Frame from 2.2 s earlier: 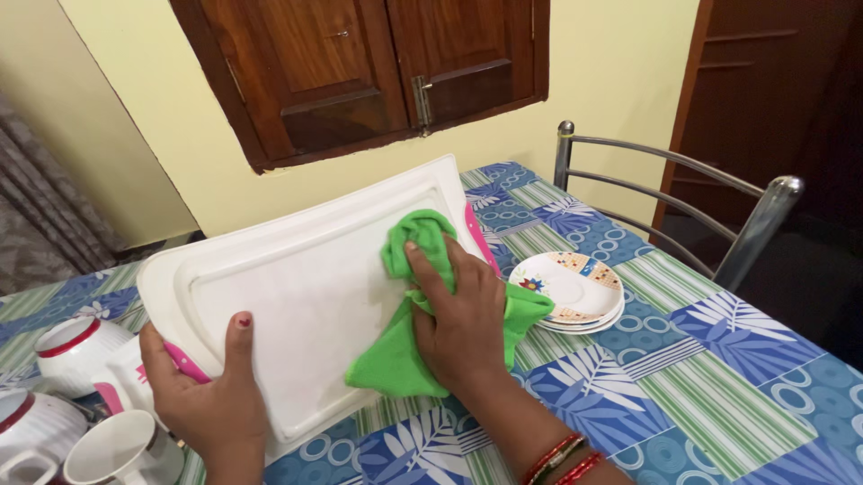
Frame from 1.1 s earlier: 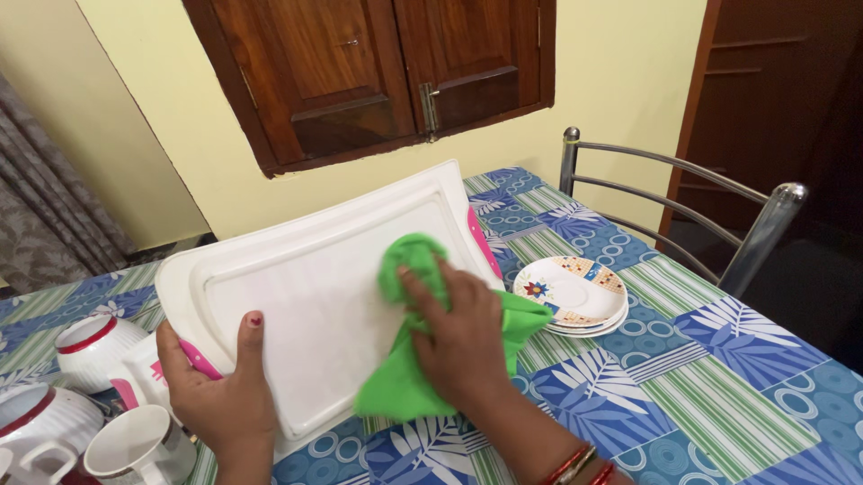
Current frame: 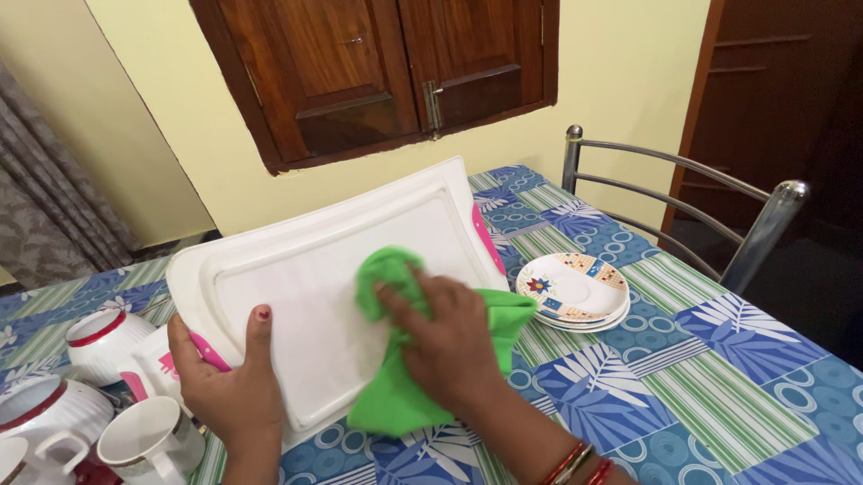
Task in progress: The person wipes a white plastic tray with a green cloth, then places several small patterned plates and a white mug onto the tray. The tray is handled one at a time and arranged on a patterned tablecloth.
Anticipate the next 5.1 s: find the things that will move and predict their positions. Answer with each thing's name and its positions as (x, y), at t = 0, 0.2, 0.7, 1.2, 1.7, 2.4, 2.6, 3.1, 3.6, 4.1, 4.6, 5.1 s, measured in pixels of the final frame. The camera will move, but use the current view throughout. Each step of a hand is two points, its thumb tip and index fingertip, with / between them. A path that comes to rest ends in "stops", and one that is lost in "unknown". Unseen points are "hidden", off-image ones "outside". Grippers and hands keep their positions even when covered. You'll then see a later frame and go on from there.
large white plastic tray with pink handles: (341, 296) (344, 295) (345, 297) (344, 297) (322, 292) (377, 296) (383, 322) (376, 309) (372, 316) (381, 299) (370, 282) (361, 300)
green cloth: (421, 344) (409, 354) (417, 351) (404, 364) (417, 335) (421, 338) (439, 353) (436, 351) (433, 355) (429, 360) (441, 344) (450, 326)
left hand: (265, 311)/(197, 298) (267, 310)/(193, 300) (268, 310)/(196, 300) (268, 313)/(198, 301) (234, 317)/(210, 362) (245, 379)/(263, 369) (303, 391)/(285, 372) (269, 371)/(256, 311) (219, 320)/(233, 313) (217, 327)/(240, 313) (291, 334)/(269, 305) (293, 328)/(271, 310)
right hand: (410, 341)/(379, 290) (394, 349)/(353, 311) (402, 347)/(370, 298) (388, 354)/(342, 328) (409, 320)/(395, 274) (490, 242)/(448, 244) (465, 246)/(424, 273) (455, 268)/(425, 284) (442, 284)/(424, 293) (446, 280)/(421, 274) (479, 255)/(490, 258) (446, 300)/(441, 240)

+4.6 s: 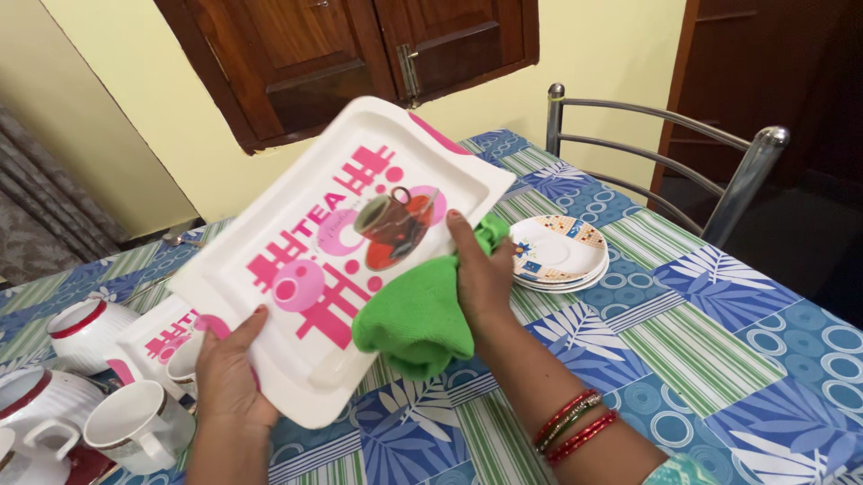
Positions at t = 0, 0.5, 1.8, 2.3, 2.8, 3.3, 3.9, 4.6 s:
large white plastic tray with pink handles: (344, 253) (337, 273) (418, 271) (427, 265) (419, 268) (418, 269) (419, 268) (406, 272)
green cloth: (421, 313) (425, 292) (392, 331) (391, 331) (391, 363) (381, 351) (395, 331) (403, 323)
left hand: (265, 309)/(242, 282) (266, 304)/(243, 286) (273, 287)/(299, 311) (283, 286)/(310, 318) (270, 285)/(301, 319) (277, 286)/(304, 308) (292, 285)/(304, 305) (308, 292)/(300, 290)
right hand: (454, 219)/(468, 223) (420, 266)/(410, 203) (347, 319)/(307, 254) (339, 293)/(306, 233) (329, 347)/(306, 305) (331, 324)/(287, 261) (353, 296)/(332, 226) (373, 283)/(357, 224)

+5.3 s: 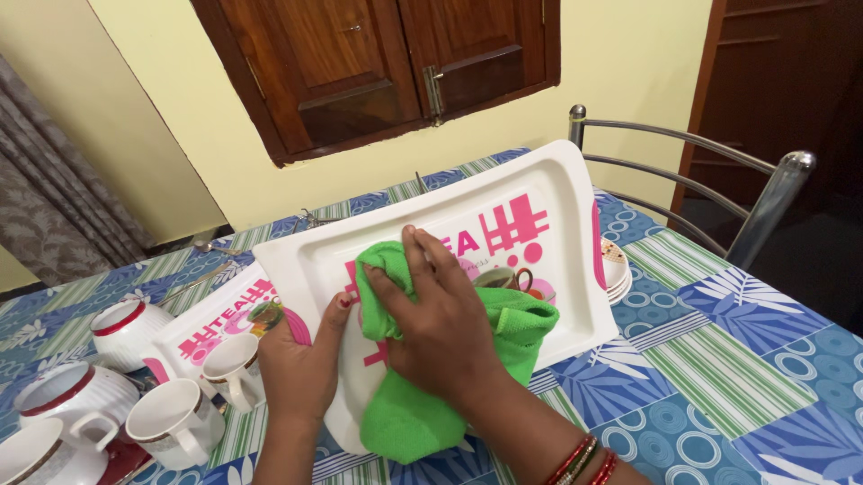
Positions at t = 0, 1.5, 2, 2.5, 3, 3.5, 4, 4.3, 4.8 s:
large white plastic tray with pink handles: (440, 286) (424, 288) (412, 291) (407, 291) (403, 295) (401, 294) (382, 298) (358, 292) (349, 290)
green cloth: (438, 353) (476, 317) (478, 323) (492, 313) (499, 306) (494, 315) (487, 327) (483, 343) (479, 353)
left hand: (345, 300)/(336, 299) (344, 300)/(332, 299) (334, 303)/(319, 304) (329, 303)/(318, 305) (328, 303)/(314, 304) (328, 303)/(314, 304) (307, 305)/(293, 307) (283, 307)/(268, 313) (283, 305)/(264, 314)
right hand: (396, 328)/(370, 268) (470, 266)/(466, 201) (475, 271)/(462, 203) (493, 259)/(501, 185) (506, 249)/(530, 180) (500, 255)/(540, 197) (486, 268)/(519, 210) (472, 284)/(490, 221) (465, 298)/(479, 239)

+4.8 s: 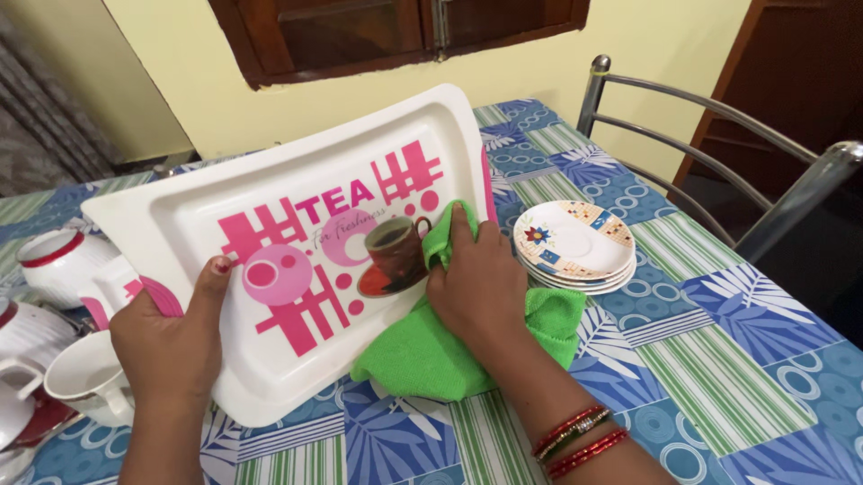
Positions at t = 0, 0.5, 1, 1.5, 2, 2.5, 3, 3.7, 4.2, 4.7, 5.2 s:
large white plastic tray with pink handles: (307, 249) (306, 250) (308, 250) (304, 246) (305, 246) (308, 246) (311, 245) (315, 245) (326, 245) (335, 253) (337, 254)
green cloth: (448, 330) (442, 343) (443, 356) (445, 362) (447, 376) (413, 416) (408, 437) (375, 449) (382, 431) (365, 402) (375, 397)
left hand: (225, 261)/(205, 268) (223, 260)/(204, 268) (225, 261)/(209, 270) (220, 261)/(206, 267) (220, 261)/(206, 270) (221, 260)/(208, 267) (220, 260)/(210, 266) (223, 259)/(212, 264) (229, 260)/(220, 260) (236, 264)/(226, 264) (247, 270)/(227, 270)
right hand: (438, 269)/(461, 204) (437, 279)/(460, 227) (434, 290)/(461, 266) (433, 302)/(455, 292) (430, 312)/(451, 306) (386, 347)/(407, 341) (344, 383)/(356, 366) (283, 442)/(287, 404) (315, 386)/(287, 335) (329, 351)/(290, 282) (339, 361)/(299, 282)

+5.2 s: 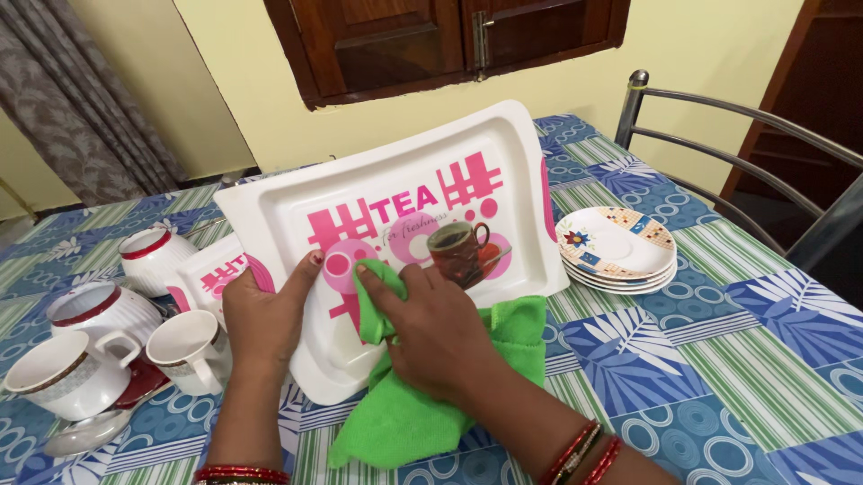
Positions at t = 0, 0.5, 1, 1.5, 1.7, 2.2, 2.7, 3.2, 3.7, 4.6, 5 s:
large white plastic tray with pink handles: (394, 247) (393, 247) (395, 247) (398, 248) (405, 251) (409, 250) (415, 250) (412, 252) stops
green cloth: (429, 375) (433, 361) (430, 363) (434, 358) (437, 347) (428, 358) (420, 359) (434, 340) (445, 332) (460, 328) (465, 324)
left hand: (319, 257)/(300, 259) (319, 259)/(302, 256) (319, 261)/(302, 258) (320, 260)/(306, 261) (323, 262)/(311, 258) (326, 263)/(313, 257) (330, 263)/(321, 257) stops
right hand: (396, 342)/(364, 268) (404, 321)/(383, 243) (395, 326)/(374, 250) (401, 321)/(378, 245) (405, 302)/(395, 224) (393, 311)/(368, 241) (373, 316)/(350, 235) (399, 299)/(386, 214) (418, 291)/(409, 208) (436, 287)/(429, 204) (437, 285)/(425, 210)

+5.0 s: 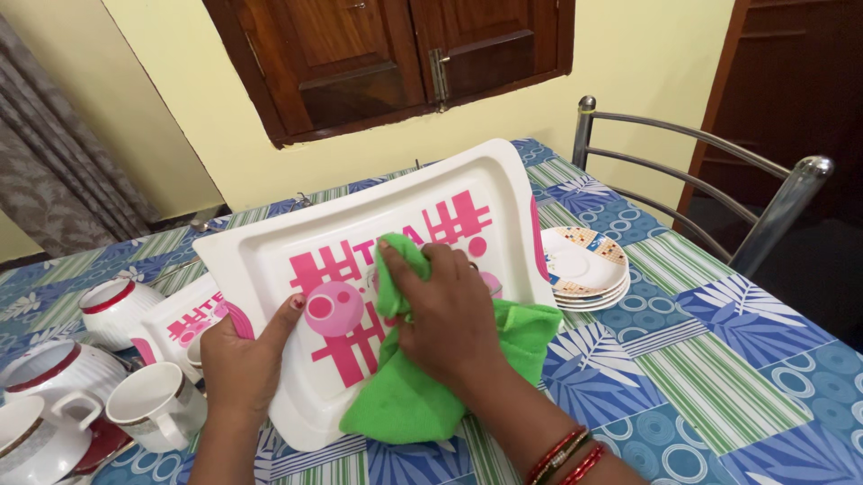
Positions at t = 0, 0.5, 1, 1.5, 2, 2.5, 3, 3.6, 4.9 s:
large white plastic tray with pink handles: (378, 287) (373, 287) (373, 288) (371, 287) (368, 290) (370, 292) (368, 290) (373, 290) (397, 280)
green cloth: (431, 353) (443, 338) (445, 340) (450, 333) (449, 334) (444, 348) (427, 356) (418, 382) (387, 397)
left hand: (299, 301)/(286, 301) (297, 300)/(281, 296) (297, 301)/(282, 301) (296, 301)/(279, 305) (294, 301)/(281, 302) (295, 301)/(276, 305) (291, 302)/(276, 302) (292, 302)/(278, 300) (190, 301)/(282, 289)
right hand: (403, 316)/(386, 245) (424, 294)/(427, 223) (431, 288)/(441, 220) (451, 285)/(460, 216) (450, 284)/(469, 220) (425, 303)/(431, 232) (408, 310)/(413, 242) (369, 360)/(338, 299) (332, 421)/(270, 372)

